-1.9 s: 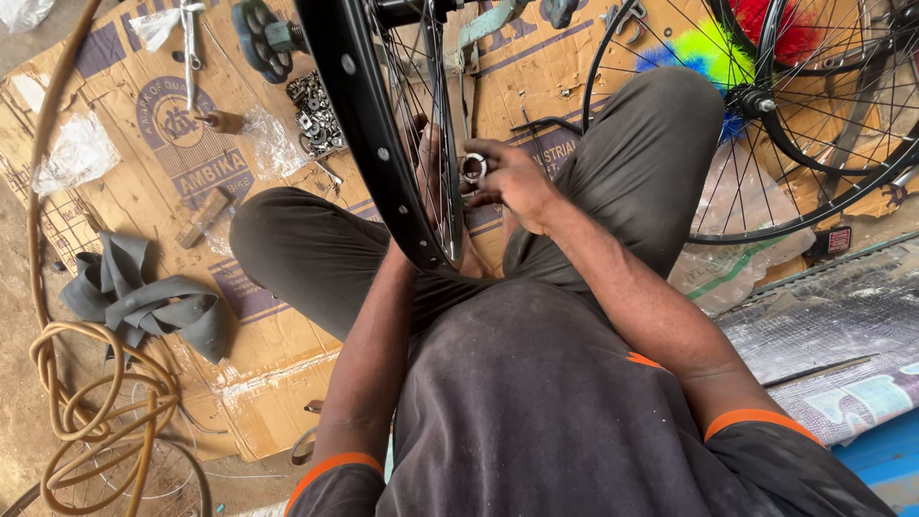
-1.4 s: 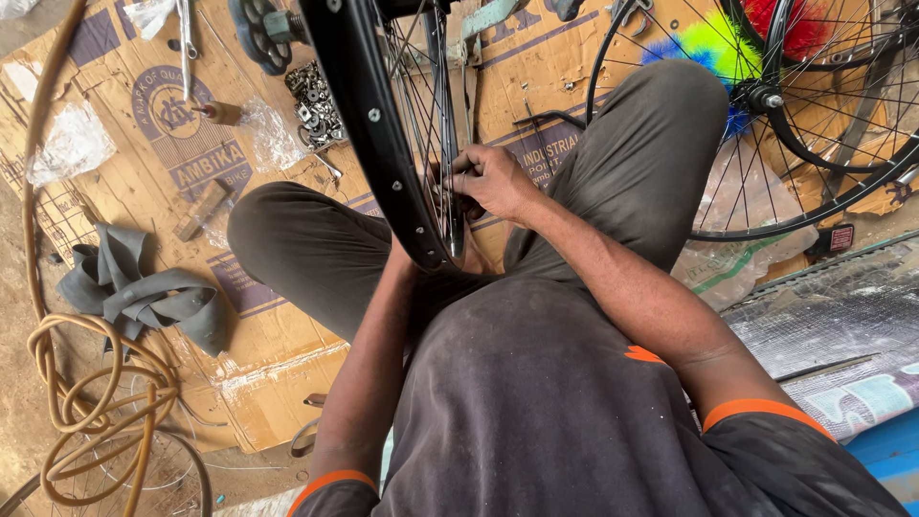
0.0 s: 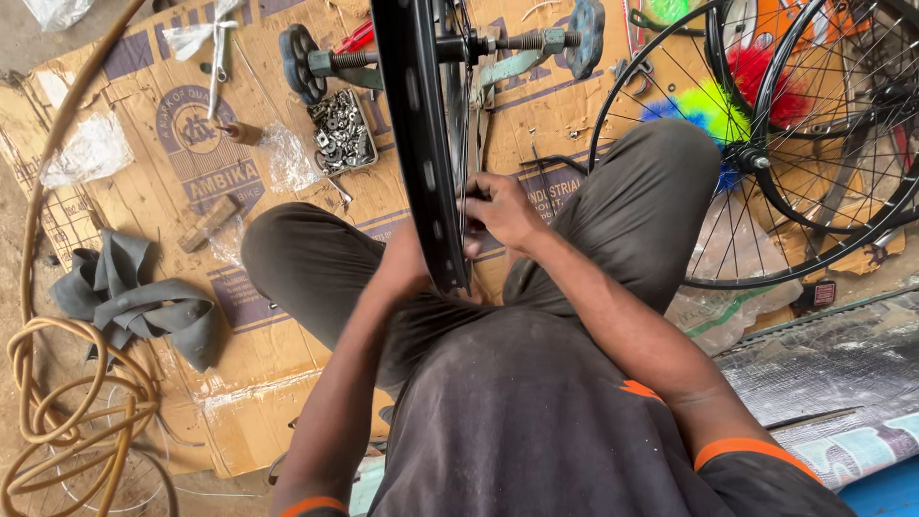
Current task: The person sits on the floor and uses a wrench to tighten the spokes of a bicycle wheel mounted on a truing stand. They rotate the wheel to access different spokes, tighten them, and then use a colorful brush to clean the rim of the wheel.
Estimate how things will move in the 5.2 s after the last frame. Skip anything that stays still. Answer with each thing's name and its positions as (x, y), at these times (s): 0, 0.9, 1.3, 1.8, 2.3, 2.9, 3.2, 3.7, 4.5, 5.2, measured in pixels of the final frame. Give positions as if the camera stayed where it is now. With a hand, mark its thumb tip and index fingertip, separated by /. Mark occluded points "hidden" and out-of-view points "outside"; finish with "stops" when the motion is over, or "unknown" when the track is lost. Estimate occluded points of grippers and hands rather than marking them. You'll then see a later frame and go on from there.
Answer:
black spoked bicycle wheel: (428, 122) (451, 117) (435, 95) (445, 85) (405, 53) stops
small round metal spoke wrench: (472, 198) (487, 224) (477, 199) (493, 161) (496, 151) (487, 168) (485, 166) (476, 172) (478, 182) (467, 231)
left hand: (467, 250)/(462, 228) (456, 223)/(442, 209) (435, 177)/(431, 162) outside (425, 144)/(428, 149) (416, 101)/(419, 107) (416, 94)/(420, 100) (420, 93)/(425, 98) stops
right hand: (461, 201)/(461, 202) (481, 233)/(477, 226) (473, 219)/(460, 207) (492, 159)/(484, 143) (501, 157)/(502, 137) (489, 175)/(491, 154) (488, 172)/(488, 153) (478, 179)/(479, 161) (480, 185)/(473, 168) (467, 269)/(462, 249)

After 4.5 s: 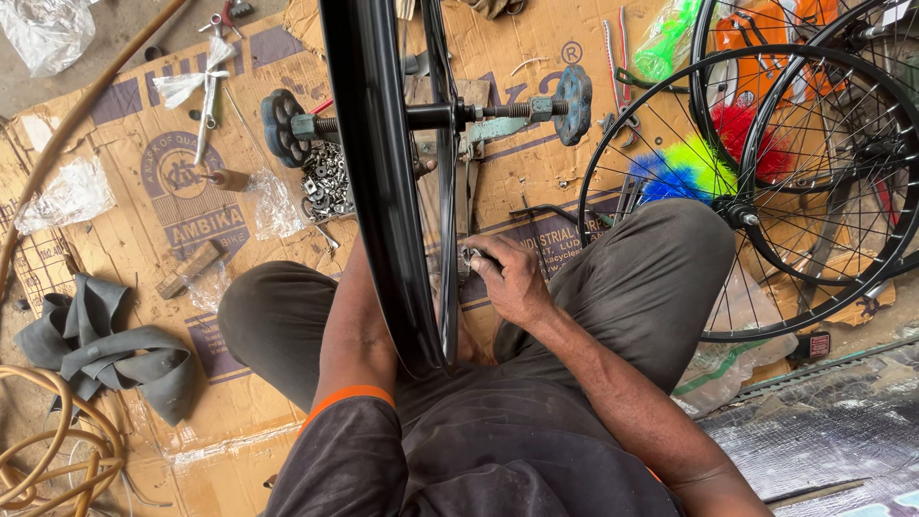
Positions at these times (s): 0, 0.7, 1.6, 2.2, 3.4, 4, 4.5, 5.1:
black spoked bicycle wheel: (395, 158) (395, 158) (395, 158) (395, 158) (409, 172) (416, 241) (430, 323) (408, 333)
small round metal spoke wrench: (471, 256) (459, 312) (464, 310) (463, 312) hidden (461, 240) (456, 275) (461, 280)
left hand: (410, 146)/(417, 151) (413, 145)/(419, 149) (413, 141)/(419, 146) (416, 133)/(422, 138) (407, 132)/(414, 136) (420, 256)/(433, 255) (462, 282)/(447, 281) (459, 285)/(436, 288)
right hand: (473, 259)/(466, 241) (459, 352)/(454, 334) (461, 352)/(461, 332) (462, 348)/(461, 331) (498, 282)/(504, 282) (459, 245)/(460, 229) (470, 279)/(458, 266) (473, 284)/(462, 272)

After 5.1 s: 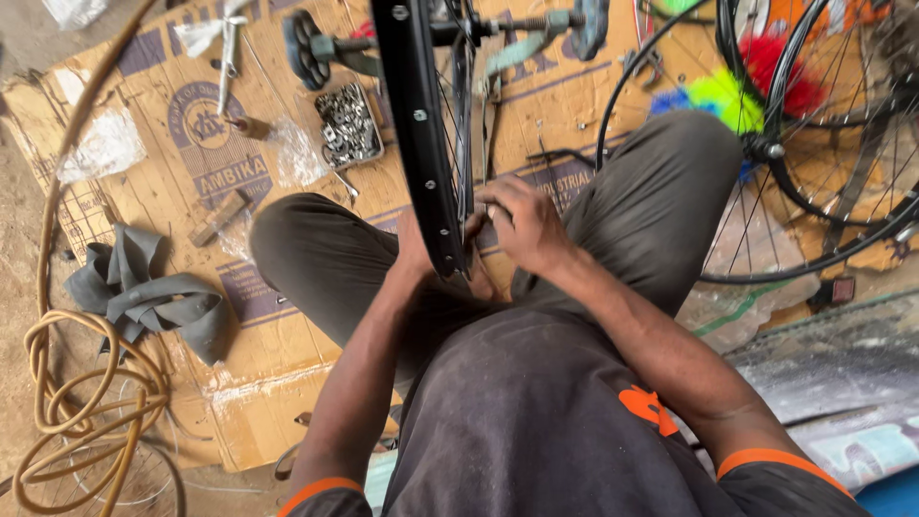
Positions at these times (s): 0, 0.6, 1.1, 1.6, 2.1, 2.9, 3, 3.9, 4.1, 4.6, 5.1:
black spoked bicycle wheel: (428, 122) (392, 53) (374, 47) (397, 43) (408, 45) (401, 31) (415, 31) (393, 11) (407, 26) (414, 31) (398, 14)
small round metal spoke wrench: (480, 204) (440, 126) (433, 73) (447, 69) (456, 67) (456, 35) (455, 67) hidden hidden hidden (442, 64)
left hand: (478, 218)/(455, 223) (404, 181)/(398, 163) (322, 112)/(308, 52) (376, 87)/outside (386, 75)/outside (400, 144)/(366, 75) (403, 131)/(355, 40) (371, 72)/outside (388, 90)/outside (390, 86)/outside (385, 100)/(330, 13)
right hand: (492, 208)/(482, 195) (438, 172)/(378, 130) (361, 80)/(401, 46) (453, 99)/(429, 35) (391, 79)/(415, 45) (448, 52)/(452, 18) (443, 92)/(444, 59) (385, 59)/(414, 63) (443, 94)/(425, 59) (427, 110)/(404, 82) (383, 53)/(410, 55)

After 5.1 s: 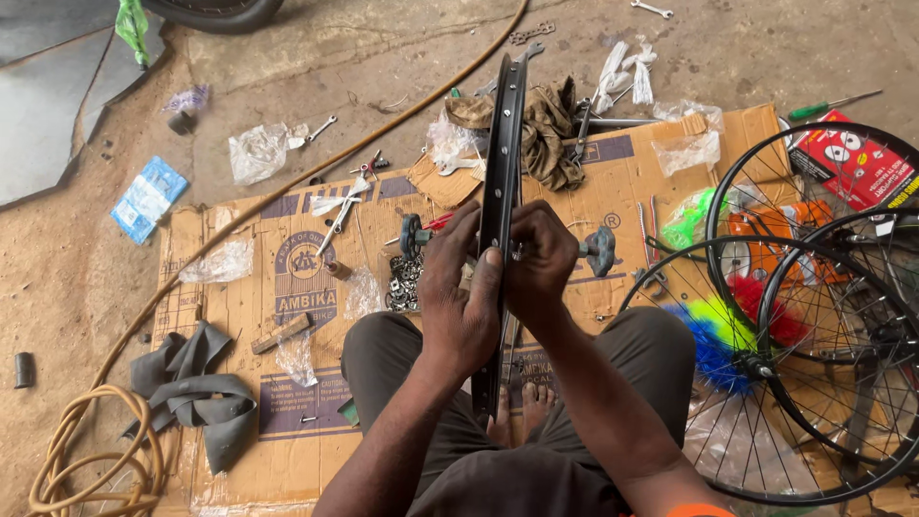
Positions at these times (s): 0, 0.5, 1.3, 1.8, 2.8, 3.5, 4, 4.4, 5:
black spoked bicycle wheel: (497, 223) (497, 223) (503, 223) (499, 226) (504, 283) stops
small round metal spoke wrench: (518, 250) (515, 219) hidden hidden (534, 303) stops
left hand: (492, 255)/(477, 213) (489, 246)/(484, 220) (495, 250)/(485, 208) (492, 249)/(484, 212) (467, 357)/(471, 364) (471, 397)/(471, 385) (471, 423)/(484, 395) (478, 429)/(484, 407) (477, 430)/(481, 412)
right hand: (487, 238)/(502, 242) (505, 232)/(513, 220) (491, 269)/(499, 226) (487, 237)/(506, 242) (525, 307)/(528, 306) (524, 309)/(532, 314) stops

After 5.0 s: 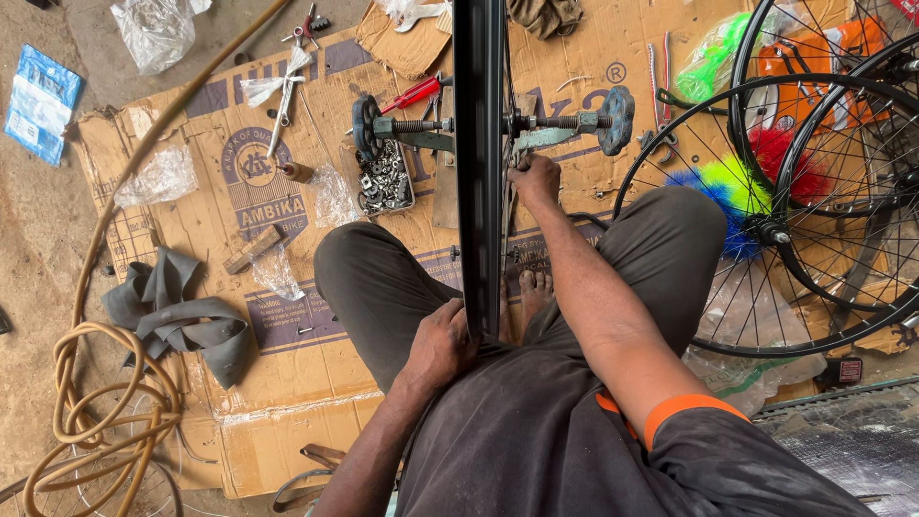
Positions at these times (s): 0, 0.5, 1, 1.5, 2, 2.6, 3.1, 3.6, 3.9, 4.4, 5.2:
black spoked bicycle wheel: (481, 155) (481, 155) (481, 155) (481, 155) (483, 156) (477, 155) (473, 159) (470, 106) (462, 101) (471, 112) (474, 116)
small round metal spoke wrench: (521, 162) (520, 164) (520, 165) (519, 165) (519, 166) (516, 175) (519, 257) (505, 201) (512, 210) (524, 226) (519, 204)
left hand: (475, 328)/(476, 311) (476, 328)/(478, 304) (478, 326)/(479, 312) (484, 338)/(461, 300) (478, 336)/(478, 321) (479, 335)/(478, 318) (492, 350)/(484, 336) (474, 268)/(450, 221) (474, 245)/(450, 213) (449, 272)/(440, 226) (446, 310)/(454, 261)
right hand: (510, 174)/(519, 178) (512, 175)/(519, 180) (509, 175)/(519, 178) (511, 176)/(518, 180) (509, 176)/(519, 179) (522, 179)/(516, 174) (525, 272)/(526, 253) (497, 214)/(498, 186) (490, 192)/(459, 171) (466, 229)/(481, 186) (517, 215)/(525, 206)

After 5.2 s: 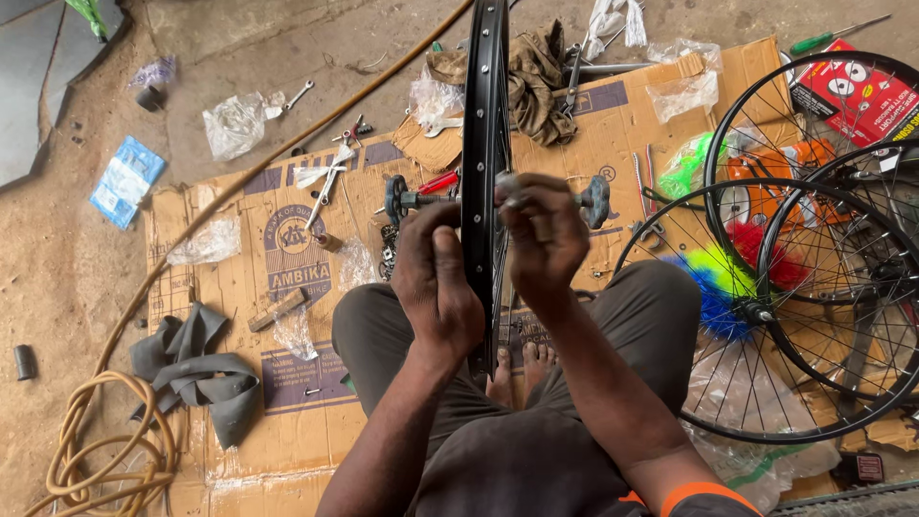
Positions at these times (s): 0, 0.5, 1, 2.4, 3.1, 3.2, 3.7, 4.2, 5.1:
black spoked bicycle wheel: (485, 172) (488, 177) (496, 175) (495, 162) (485, 173) (490, 171) (492, 169) (494, 194) (493, 210)
small round metal spoke wrench: (505, 187) hidden hidden hidden hidden hidden (503, 246) (506, 285) (509, 325)
left hand: (447, 229)/(457, 206) (445, 208)/(441, 179) (447, 225)/(445, 197) (477, 240)/(460, 211) (446, 238)/(452, 211) (448, 243)/(451, 218) (428, 240)/(458, 236) (472, 316)/(489, 306) (492, 323)/(484, 314)
right hand: (504, 198)/(509, 185) (493, 205)/(465, 178) (468, 208)/(494, 202) (497, 219)/(500, 198) (488, 214)/(462, 180) (480, 241)/(464, 187) (460, 236)/(496, 231) (501, 350)/(498, 330) (507, 341)/(501, 318)

